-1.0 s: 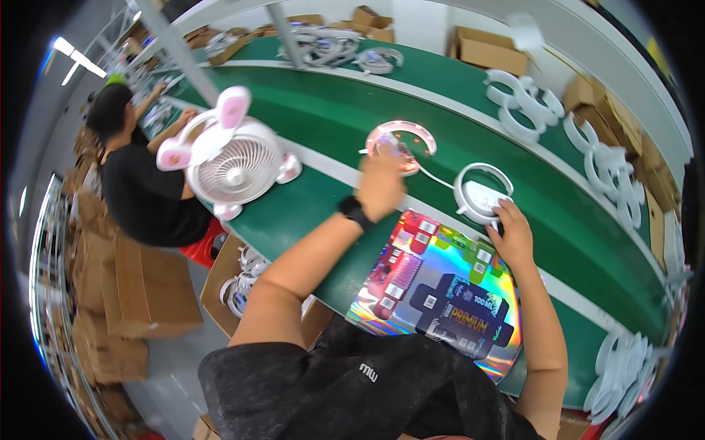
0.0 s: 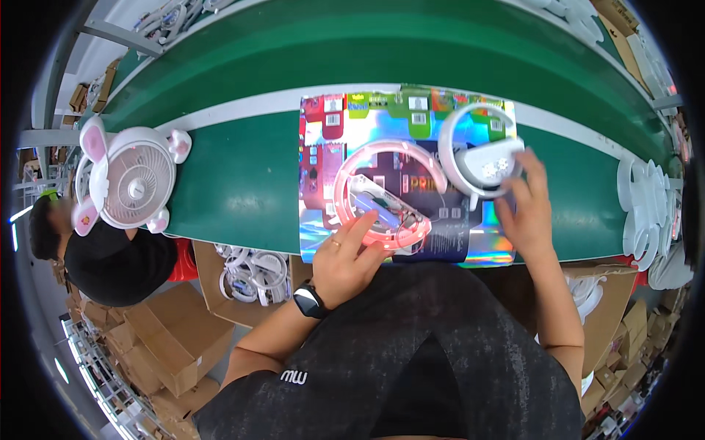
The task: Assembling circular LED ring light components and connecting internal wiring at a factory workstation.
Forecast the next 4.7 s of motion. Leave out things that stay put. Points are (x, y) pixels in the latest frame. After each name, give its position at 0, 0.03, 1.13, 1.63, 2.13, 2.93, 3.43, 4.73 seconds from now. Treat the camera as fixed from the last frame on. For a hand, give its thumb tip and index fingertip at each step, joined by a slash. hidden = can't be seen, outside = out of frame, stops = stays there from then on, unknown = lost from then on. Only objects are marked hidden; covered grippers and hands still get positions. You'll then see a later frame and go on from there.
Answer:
pink glowing LED ring housing: (389, 195) (389, 198) (379, 220) (379, 222) (377, 223) stops
white ring housing with digital display: (480, 151) (477, 149) (470, 137) stops
left hand: (384, 252)/(377, 242) (386, 254)/(379, 243) (405, 256)/(404, 236) (399, 240)/(392, 235) (399, 236)/(395, 232) (397, 234)/(401, 226) (404, 237)/(414, 217) (399, 234)/(409, 224)
right hand: (501, 202)/(508, 191) (505, 197)/(509, 187) (424, 245)/(427, 229) (423, 240)/(424, 224) (420, 234)/(419, 225) (421, 236)/(424, 232) (421, 238)/(421, 231) (417, 242)/(420, 232)

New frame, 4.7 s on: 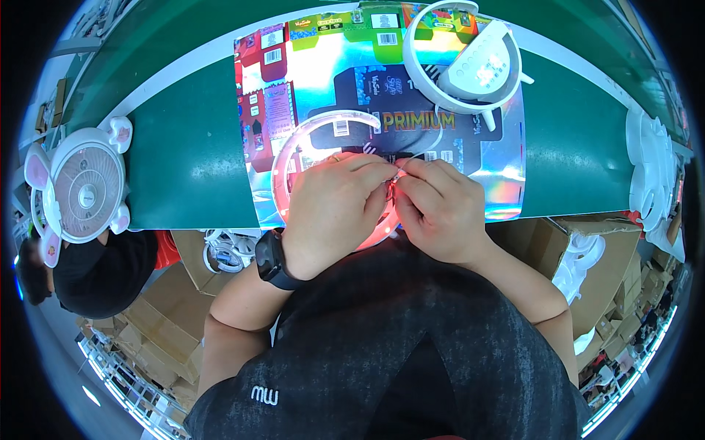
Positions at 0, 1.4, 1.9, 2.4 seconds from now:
pink glowing LED ring housing: (337, 179) (339, 178) (352, 166) (325, 187)
translucent white ring diffuser cover: hidden (660, 215) (648, 197) (438, 184)
left hand: (376, 186)/(389, 172) (363, 175)/(376, 162) (391, 160)/(392, 139) (447, 253)/(462, 213)
right hand: (401, 195)/(404, 182) (562, 130)/(576, 105) (640, 152)/(646, 151) (505, 236)/(514, 198)

